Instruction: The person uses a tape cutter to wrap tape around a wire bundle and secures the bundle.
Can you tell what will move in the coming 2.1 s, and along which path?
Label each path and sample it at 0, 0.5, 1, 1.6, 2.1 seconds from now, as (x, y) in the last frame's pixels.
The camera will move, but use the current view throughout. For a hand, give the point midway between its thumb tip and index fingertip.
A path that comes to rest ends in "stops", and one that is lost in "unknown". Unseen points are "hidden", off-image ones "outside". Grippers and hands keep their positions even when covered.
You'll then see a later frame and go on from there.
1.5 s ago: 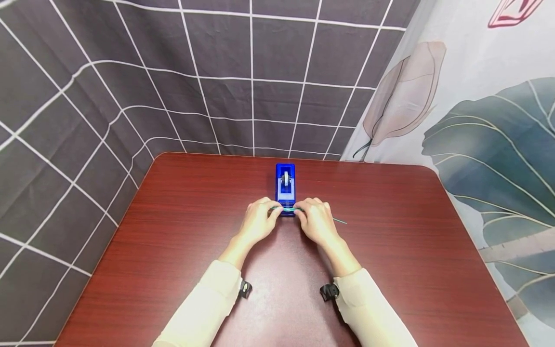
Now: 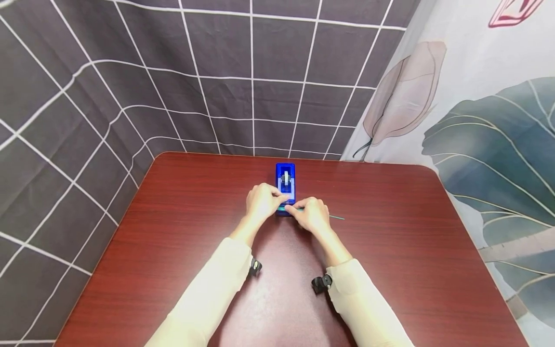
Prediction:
left hand: (291, 196) (292, 197) (287, 192) (288, 210) (288, 214)

